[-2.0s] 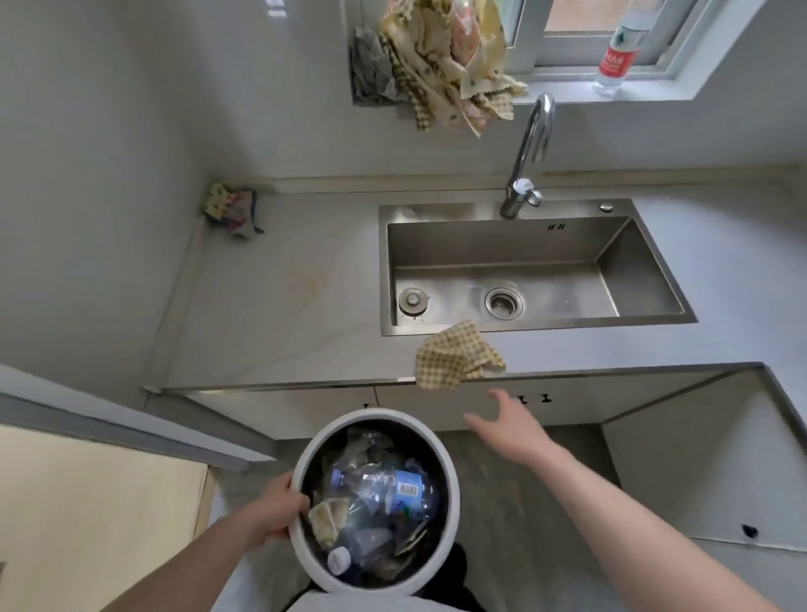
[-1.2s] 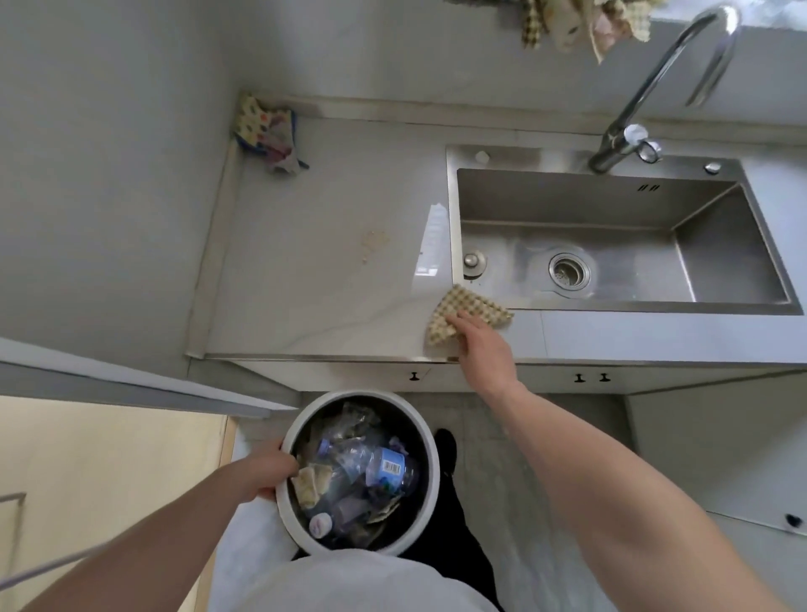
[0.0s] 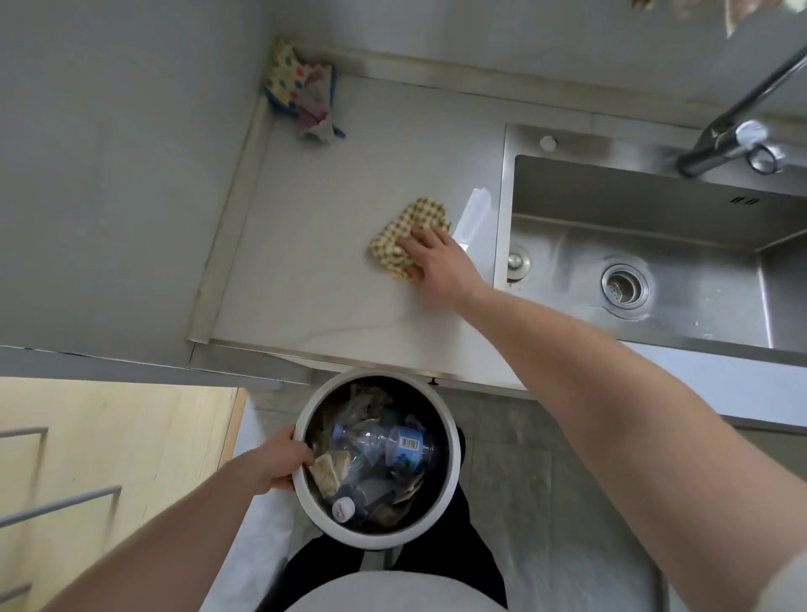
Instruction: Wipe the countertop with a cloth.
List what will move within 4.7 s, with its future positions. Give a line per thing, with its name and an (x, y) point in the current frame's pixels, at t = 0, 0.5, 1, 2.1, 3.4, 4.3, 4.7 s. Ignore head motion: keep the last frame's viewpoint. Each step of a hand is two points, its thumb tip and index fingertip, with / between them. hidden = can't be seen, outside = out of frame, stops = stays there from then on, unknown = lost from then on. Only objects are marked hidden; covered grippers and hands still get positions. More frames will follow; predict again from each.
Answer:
yellow checkered cloth: (407, 235) (373, 390) (470, 251) (424, 249) (555, 356) (731, 367) (666, 393)
round white-rimmed trash bin with rubbish: (376, 457) (374, 461) (384, 463) (384, 468) (452, 484) (597, 503) (604, 496)
left hand: (308, 464)/(316, 443) (306, 461)/(316, 442) (313, 459)/(326, 437) (311, 461)/(324, 439) (380, 491)/(388, 468) (526, 501)/(527, 476) (539, 476)/(539, 456)
right hand: (411, 270)/(406, 250) (394, 410)/(373, 395) (485, 274)/(476, 254) (442, 265)/(441, 248) (571, 384)/(556, 344) (750, 404)/(726, 362) (658, 432)/(641, 401)

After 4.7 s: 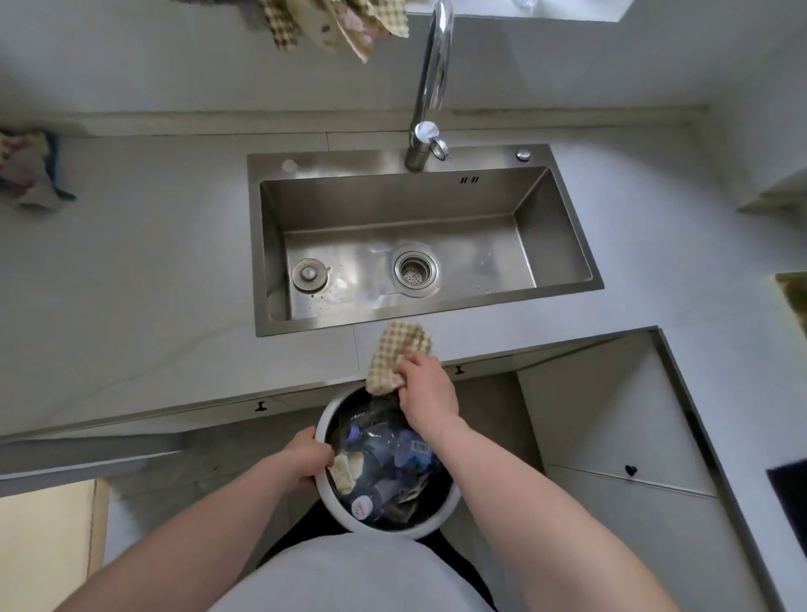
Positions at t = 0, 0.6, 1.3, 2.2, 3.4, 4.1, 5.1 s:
yellow checkered cloth: (397, 355) (544, 355) (582, 315) (757, 281) (737, 281) (647, 335) (662, 287)
round white-rimmed trash bin with rubbish: (388, 458) (469, 440) (572, 419) (615, 406) (622, 401) (623, 398) (616, 400)
left hand: (324, 462)/(330, 444) (410, 436)/(415, 425) (519, 407)/(519, 399) (573, 395)/(567, 389) (580, 389)/(579, 384) (580, 389)/(577, 380) (575, 391)/(569, 379)
right hand: (407, 389)/(394, 366) (558, 371)/(551, 359) (611, 332)/(592, 312) (740, 292)/(738, 275) (744, 282)/(734, 276) (660, 350)/(643, 340) (666, 291)/(656, 278)

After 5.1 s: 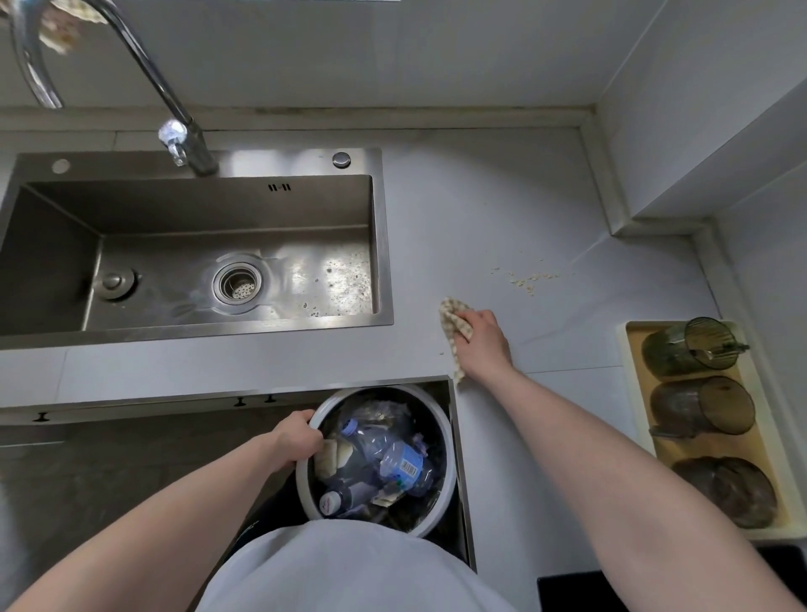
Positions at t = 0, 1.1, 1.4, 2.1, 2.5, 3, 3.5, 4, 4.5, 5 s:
yellow checkered cloth: (456, 328) (565, 254) (537, 249) (379, 442) (455, 310) (493, 193) (464, 185) (396, 361) (509, 312) (513, 391)
right hand: (456, 334)/(456, 317) (566, 276)/(571, 254) (531, 284)/(522, 252) (419, 453)/(381, 434) (473, 330)/(461, 305) (504, 205)/(499, 195) (465, 210)/(455, 187) (416, 379)/(397, 351) (511, 328)/(509, 316) (508, 409)/(528, 388)

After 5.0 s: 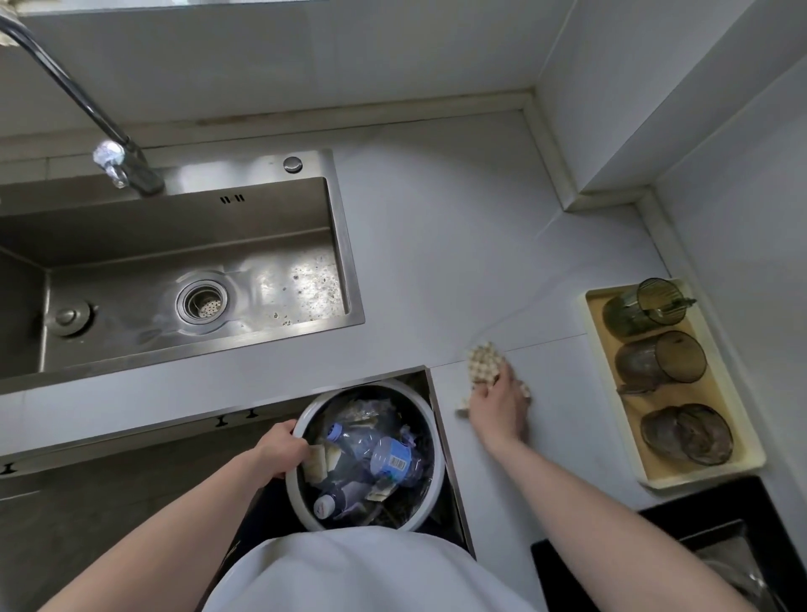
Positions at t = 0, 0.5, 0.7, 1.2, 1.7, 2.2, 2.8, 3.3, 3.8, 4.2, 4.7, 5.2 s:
yellow checkered cloth: (488, 371) (439, 375) (560, 351) (440, 414) (449, 477) (452, 546) outside outside outside outside outside outside
round white-rimmed trash bin with rubbish: (364, 458) (366, 461) (365, 461) (365, 460) (349, 469) (352, 508) outside outside outside outside outside outside
left hand: (298, 454)/(310, 444) (299, 455)/(313, 443) (299, 456)/(312, 445) (299, 456)/(308, 445) (292, 440)/(296, 438) (303, 461)/(318, 455) (324, 576)/(335, 568) outside outside outside outside outside
right hand: (485, 389)/(502, 366) (453, 382)/(444, 372) (558, 363)/(571, 354) (421, 430)/(430, 416) (446, 479)/(465, 476) (444, 567)/(476, 547) outside outside outside outside outside outside

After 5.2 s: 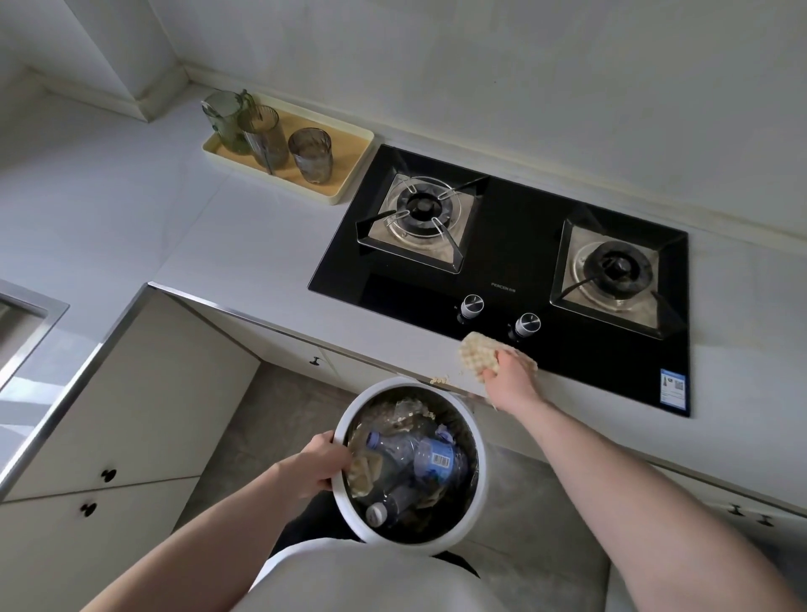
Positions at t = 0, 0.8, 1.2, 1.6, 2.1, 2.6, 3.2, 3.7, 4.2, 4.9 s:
yellow checkered cloth: (487, 356) (499, 343) (448, 364) (465, 374) (490, 311) (457, 368) (376, 443) (508, 493) (677, 567) outside
round white-rimmed trash bin with rubbish: (410, 464) (386, 461) (377, 465) (384, 461) (384, 457) (384, 451) (371, 455) (394, 487) (503, 535) (629, 558)
left hand: (344, 466)/(353, 453) (322, 483)/(334, 463) (308, 489)/(322, 470) (316, 481)/(331, 463) (318, 473)/(331, 459) (319, 468)/(329, 455) (308, 457)/(317, 451) (331, 466)/(343, 463) (434, 512)/(448, 505) (564, 532)/(571, 523)
right hand: (487, 370)/(493, 355) (500, 350)/(496, 337) (446, 387)/(446, 369) (470, 371)/(467, 364) (495, 340)/(498, 318) (459, 373)/(458, 361) (385, 459)/(382, 454) (497, 500)/(507, 501) (674, 577)/(675, 570) outside

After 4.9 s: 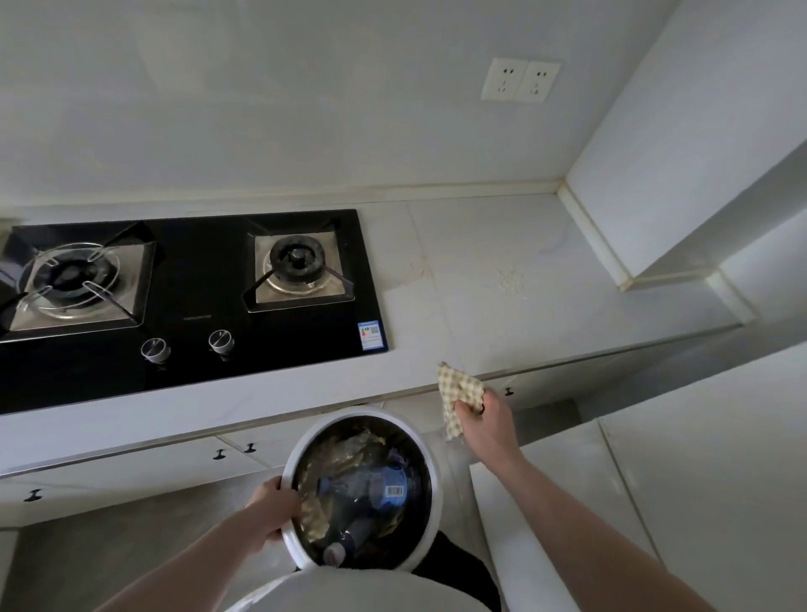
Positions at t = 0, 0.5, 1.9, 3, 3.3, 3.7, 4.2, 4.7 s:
yellow checkered cloth: (459, 395) (539, 319) (386, 310) (448, 265) (454, 282) (432, 238) (418, 265) (408, 391)
round white-rimmed trash bin with rubbish: (361, 495) (396, 477) (399, 468) (400, 468) (408, 466) (414, 468) (424, 459) (428, 453)
left hand: (293, 511)/(305, 497) (338, 509)/(346, 497) (361, 526)/(360, 505) (365, 530)/(366, 507) (370, 524)/(374, 503) (378, 520)/(379, 500) (386, 510)/(389, 493) (383, 498)/(387, 478)
right hand: (462, 403)/(469, 400) (543, 328)/(548, 327) (404, 316)/(402, 311) (464, 265)/(457, 262) (455, 302)/(451, 291) (446, 244)/(439, 236) (429, 281)/(412, 275) (434, 385)/(412, 394)

